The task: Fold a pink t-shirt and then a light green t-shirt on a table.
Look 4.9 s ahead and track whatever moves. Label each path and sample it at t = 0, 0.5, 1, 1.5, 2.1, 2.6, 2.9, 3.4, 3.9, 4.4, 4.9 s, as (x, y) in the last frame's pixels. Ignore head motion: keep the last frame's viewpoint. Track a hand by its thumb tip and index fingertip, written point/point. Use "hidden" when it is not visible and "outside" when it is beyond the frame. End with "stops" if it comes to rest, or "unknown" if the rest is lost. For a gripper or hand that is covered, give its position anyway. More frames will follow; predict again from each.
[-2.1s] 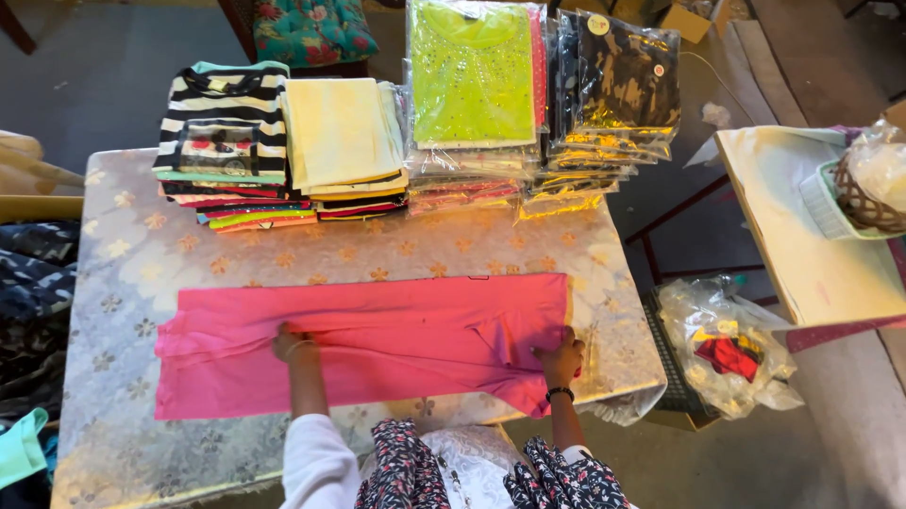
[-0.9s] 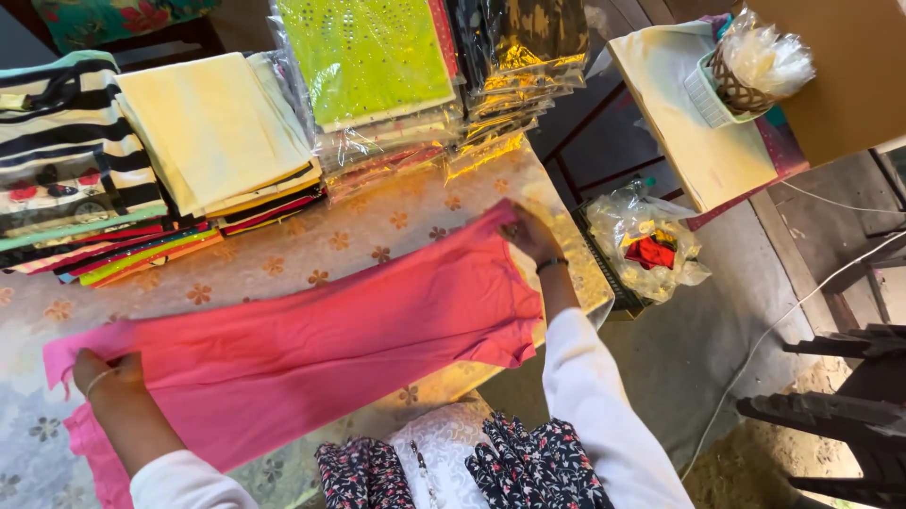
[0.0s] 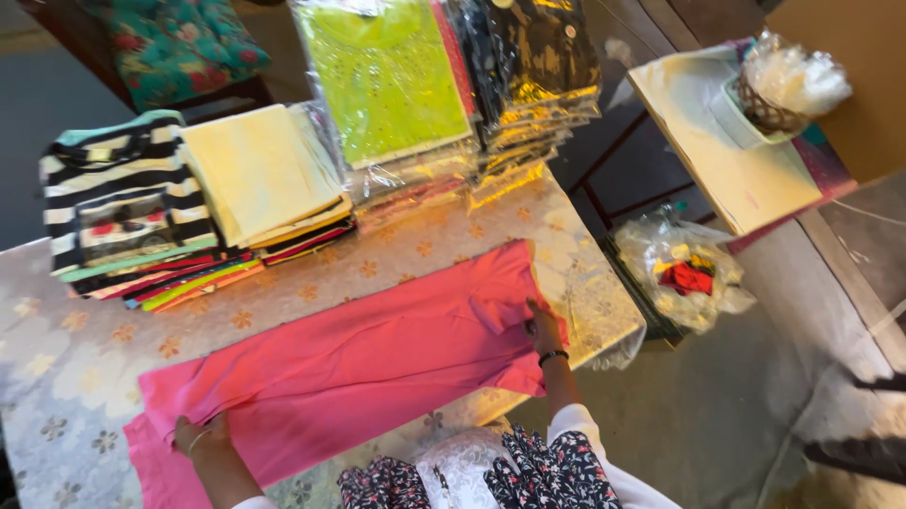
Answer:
left hand: (173, 404)/(180, 379) (209, 386)/(184, 414) (474, 317)/(493, 325) (480, 310)/(468, 316) (460, 330)/(449, 322) (422, 289)/(416, 270) (420, 283)/(415, 274) (414, 269)/(407, 267) (409, 276)/(404, 272) (368, 305)/(363, 298) (440, 292)/(435, 276)
right hand: (533, 296)/(535, 308) (507, 309)/(507, 309) (504, 308)/(503, 308) (522, 305)/(527, 312) (529, 330)/(531, 330) (515, 268)/(524, 259) (521, 247)/(523, 249) (519, 241)/(529, 248) (518, 248)/(533, 235) (521, 255)/(524, 247) (525, 252)/(521, 231)

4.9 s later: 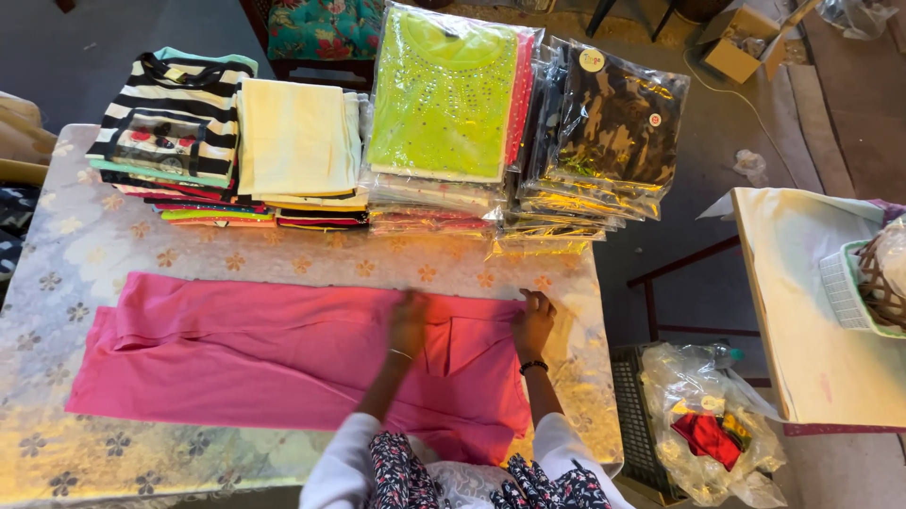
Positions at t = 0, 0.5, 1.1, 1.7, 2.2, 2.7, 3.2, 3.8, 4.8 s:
pink t-shirt: (311, 358) (306, 352) (306, 343) (324, 344) (326, 350) (327, 361) (350, 351) (337, 350) (340, 324)
left hand: (421, 313)/(423, 296) (476, 379)/(477, 360) (474, 349)/(466, 331) (453, 381)/(459, 371) (230, 309)/(237, 312) (192, 309)/(186, 307) (154, 310)/(151, 314) (179, 283)/(173, 275) (288, 370)/(296, 334)
right hand: (520, 311)/(523, 289) (453, 314)/(465, 287) (524, 286)/(538, 269) (465, 307)/(478, 281) (465, 313)/(477, 286) (433, 341)/(429, 333) (452, 330)/(447, 321) (454, 303)/(458, 297) (358, 352)/(360, 322)

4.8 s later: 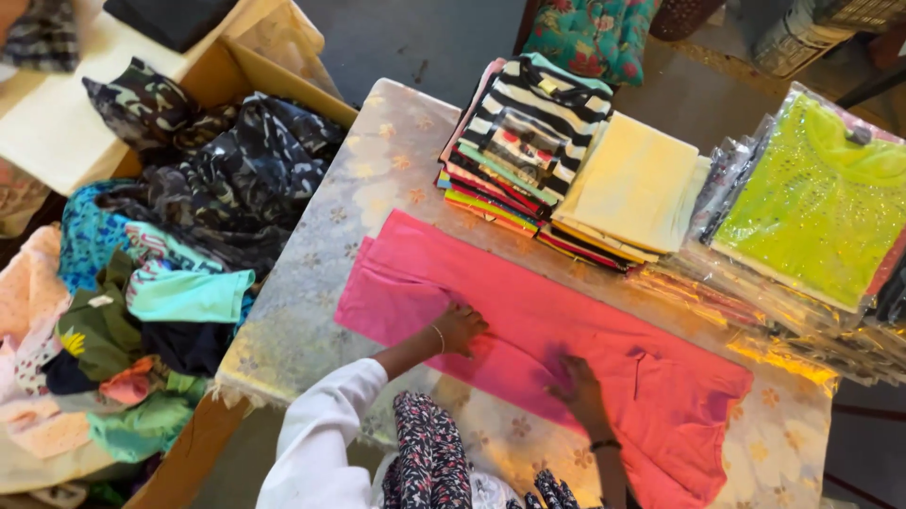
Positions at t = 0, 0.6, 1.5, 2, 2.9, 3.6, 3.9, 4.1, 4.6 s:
pink t-shirt: (538, 339) (537, 328) (523, 319) (511, 331) (506, 337) (516, 342) stops
left hand: (467, 357)/(483, 326) (371, 345)/(371, 348) (347, 373)/(372, 370) (327, 389)/(327, 375) outside outside (534, 434)/(537, 422) (487, 410)/(494, 395) (470, 407)/(476, 390)
right hand: (554, 377)/(568, 351) (569, 392)/(566, 374) (650, 434)/(656, 428) (644, 500)/(639, 476) (716, 451)/(715, 450) (708, 454)/(709, 446) (681, 487)/(671, 473) outside/(641, 496) (647, 504)/(639, 494)

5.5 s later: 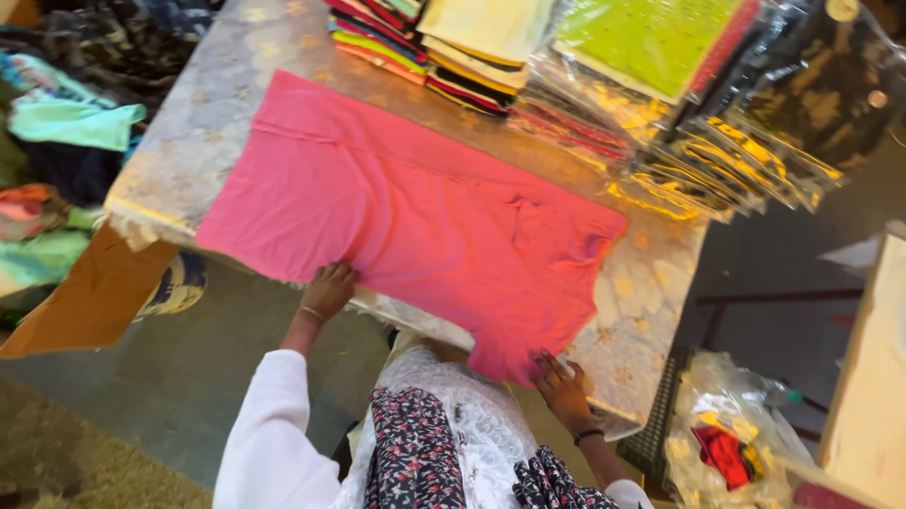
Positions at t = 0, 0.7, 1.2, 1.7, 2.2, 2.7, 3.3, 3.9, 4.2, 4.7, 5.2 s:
pink t-shirt: (411, 215) (401, 215) (402, 190) (402, 206) (406, 210) (396, 208) (412, 216) (423, 213) (434, 214) (419, 214) (412, 213)
left hand: (351, 286)/(355, 271) (372, 238)/(367, 238) (499, 302)/(505, 278) (523, 260)/(523, 262) (543, 261)/(545, 259) (541, 254)/(552, 246) (365, 270)/(373, 249) (246, 264)/(248, 242) (235, 243)/(241, 229) (232, 196)/(239, 187) (207, 214)/(209, 170)
right hand: (543, 386)/(535, 377) (581, 317)/(581, 300) (562, 333)/(578, 312) (563, 344)/(574, 325) (566, 345)/(569, 339) (561, 347)/(566, 344) (566, 276)/(577, 256) (468, 268)/(472, 252) (463, 279)/(470, 267) (458, 269)/(469, 255) (469, 271)/(477, 256)

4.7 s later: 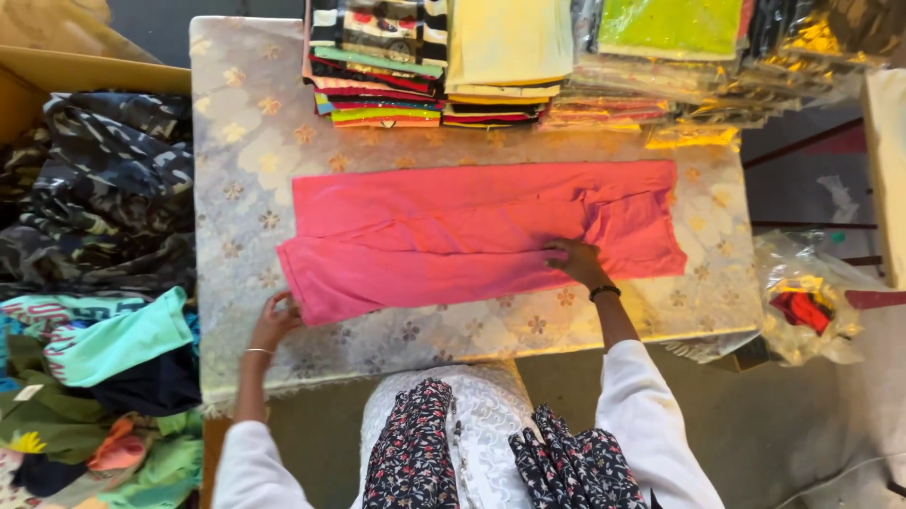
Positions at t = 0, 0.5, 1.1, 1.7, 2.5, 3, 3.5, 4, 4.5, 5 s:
pink t-shirt: (484, 235) (487, 240) (477, 244) (478, 231) (474, 242) (463, 237) (466, 234) (466, 240) (470, 241) (463, 245)
left hand: (299, 304)/(294, 290) (292, 334)/(270, 292) (299, 310)/(264, 299) (382, 272)/(380, 253) (399, 267)/(391, 259) (460, 262)/(453, 255) (486, 253)/(479, 246) (574, 257)/(568, 243) (572, 251)/(561, 241) (573, 237)/(563, 233)
right hand: (543, 268)/(544, 250) (557, 266)/(558, 249) (565, 291)/(563, 282) (613, 270)/(621, 259) (658, 260)/(669, 249) (563, 254)/(558, 239) (602, 223)/(603, 208) (624, 234)/(624, 222) (637, 215)/(636, 208) (639, 219)/(647, 194)

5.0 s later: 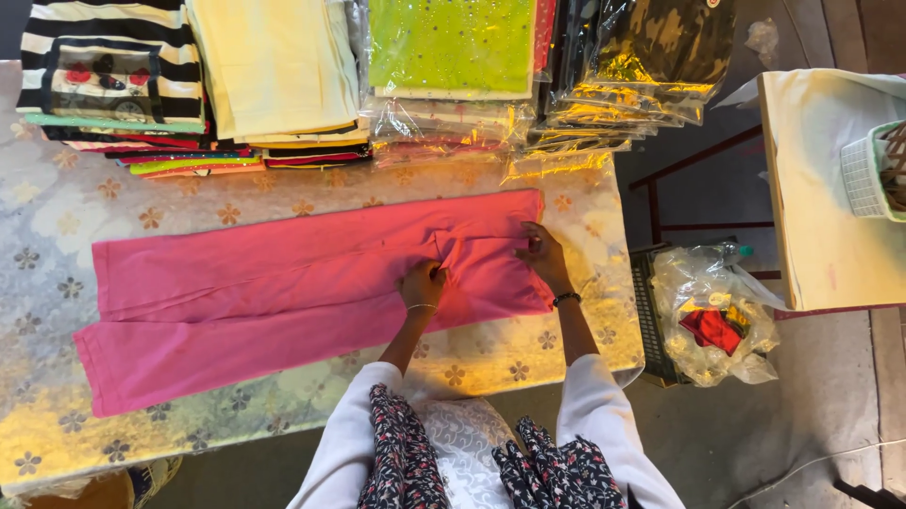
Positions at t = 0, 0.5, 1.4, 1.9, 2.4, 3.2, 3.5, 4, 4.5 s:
pink t-shirt: (323, 287) (323, 290) (327, 290) (326, 291) (333, 271) (335, 278) (322, 283) (312, 280) (326, 281)
left hand: (448, 271)/(441, 266) (461, 261)/(459, 253) (425, 269)/(423, 245) (444, 297)/(440, 265) (255, 337)/(244, 310) (156, 320)/(121, 324) (121, 324)/(123, 317) (125, 298)/(127, 291) (144, 292)/(145, 288)
right hand: (514, 251)/(522, 223) (517, 243)/(531, 228) (524, 249)/(520, 234) (484, 276)/(492, 245) (477, 269)/(486, 238) (263, 317)/(261, 290) (258, 318)/(264, 306) (257, 304)/(265, 296) (309, 293)/(307, 282)

